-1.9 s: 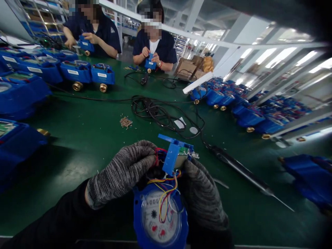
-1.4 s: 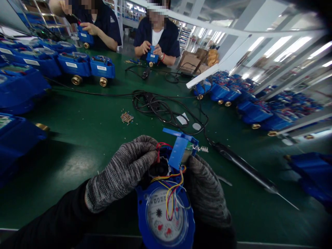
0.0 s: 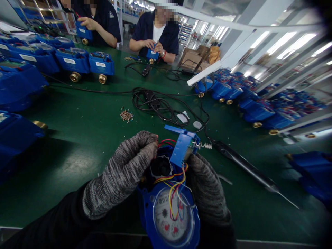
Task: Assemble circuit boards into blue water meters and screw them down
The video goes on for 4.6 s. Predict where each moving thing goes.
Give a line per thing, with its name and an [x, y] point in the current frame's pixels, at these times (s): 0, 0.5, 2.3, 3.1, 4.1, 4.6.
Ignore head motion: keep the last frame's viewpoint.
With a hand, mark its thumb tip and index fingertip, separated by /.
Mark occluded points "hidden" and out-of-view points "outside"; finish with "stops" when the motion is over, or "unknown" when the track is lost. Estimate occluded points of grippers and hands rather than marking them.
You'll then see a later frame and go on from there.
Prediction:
LCD circuit board in blue holder with wires: [183, 147] [184, 147] [179, 152] [161, 151] [178, 155] [178, 154]
left hand: [157, 148]/[155, 139] [159, 148]/[159, 152] unknown
right hand: [189, 153]/[179, 144] [191, 155]/[177, 146] [200, 170]/[191, 147] [182, 160]/[170, 147] [201, 176]/[190, 157] unknown

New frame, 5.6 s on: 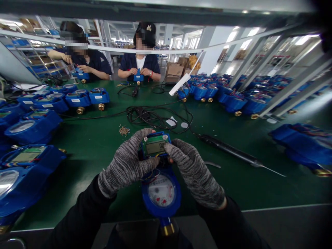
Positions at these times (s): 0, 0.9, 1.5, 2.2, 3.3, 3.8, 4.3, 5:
LCD circuit board in blue holder with wires: [156, 146] [157, 146] [157, 145] [157, 144] [158, 143] [158, 143] [156, 142] [149, 141]
left hand: [159, 159]/[153, 132] [157, 158]/[155, 134] [160, 158]/[153, 131] [162, 178]/[160, 130] [164, 160]/[157, 131] [164, 156]/[155, 132] [165, 156]/[159, 138] [157, 152]/[150, 135]
right hand: [176, 158]/[166, 147] [177, 158]/[168, 147] [178, 156]/[167, 145] [176, 155]/[166, 144] [176, 156]/[167, 145] [179, 155]/[169, 143] [147, 172]/[149, 155] [159, 169]/[158, 168]

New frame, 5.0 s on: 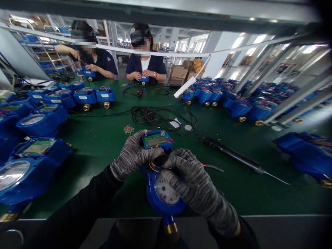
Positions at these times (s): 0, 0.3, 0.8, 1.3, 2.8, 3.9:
LCD circuit board in blue holder with wires: [157, 140] [155, 142] [158, 143] [158, 141] [157, 154] [159, 152]
left hand: [165, 152]/[157, 135] [161, 154]/[154, 135] [166, 156]/[157, 136] [169, 151]/[160, 137] [161, 171]/[156, 141] [166, 164]/[156, 140]
right hand: [166, 168]/[165, 167] [172, 154]/[171, 154] [168, 151]/[169, 143] [160, 168]/[164, 159] [158, 161]/[163, 154] [180, 149]/[178, 147]

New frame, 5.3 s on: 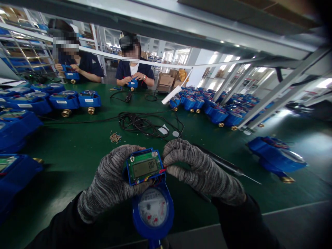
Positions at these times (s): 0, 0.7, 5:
LCD circuit board in blue holder with wires: [145, 167] [143, 168] [144, 180]
right hand: [167, 168]/[166, 167] [161, 164]/[158, 164] [167, 183]/[167, 168]

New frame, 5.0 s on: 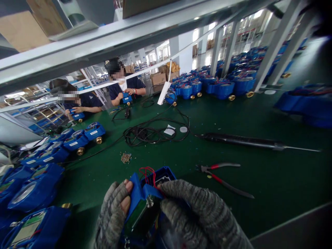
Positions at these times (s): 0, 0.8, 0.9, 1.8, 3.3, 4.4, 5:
LCD circuit board in blue holder with wires: [142, 211] [144, 203] [144, 199] [151, 176] [144, 179] [145, 176] [151, 174]
right hand: [172, 204]/[164, 188] [152, 198]/[152, 197] [150, 194]/[150, 189] [158, 173]/[159, 156] [155, 176]/[155, 167] [153, 177]/[153, 170] [152, 175]/[155, 178]

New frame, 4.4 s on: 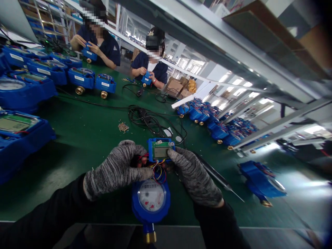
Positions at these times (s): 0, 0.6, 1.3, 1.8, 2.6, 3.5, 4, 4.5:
LCD circuit board in blue holder with wires: [161, 150] [162, 152] [161, 152] [161, 154] [162, 158] [167, 160] [165, 159] [161, 160]
left hand: [154, 170]/[144, 165] [155, 162]/[150, 163] [156, 174]/[155, 165] [150, 161]/[149, 162] [153, 164]/[158, 163] [156, 169]/[155, 162] [154, 166]/[153, 162] unknown
right hand: [170, 154]/[165, 150] [168, 153]/[162, 156] [169, 154]/[160, 157] [169, 155]/[161, 162] [167, 155]/[162, 164] [175, 161]/[177, 180] [174, 161]/[177, 180] [173, 165]/[170, 176]

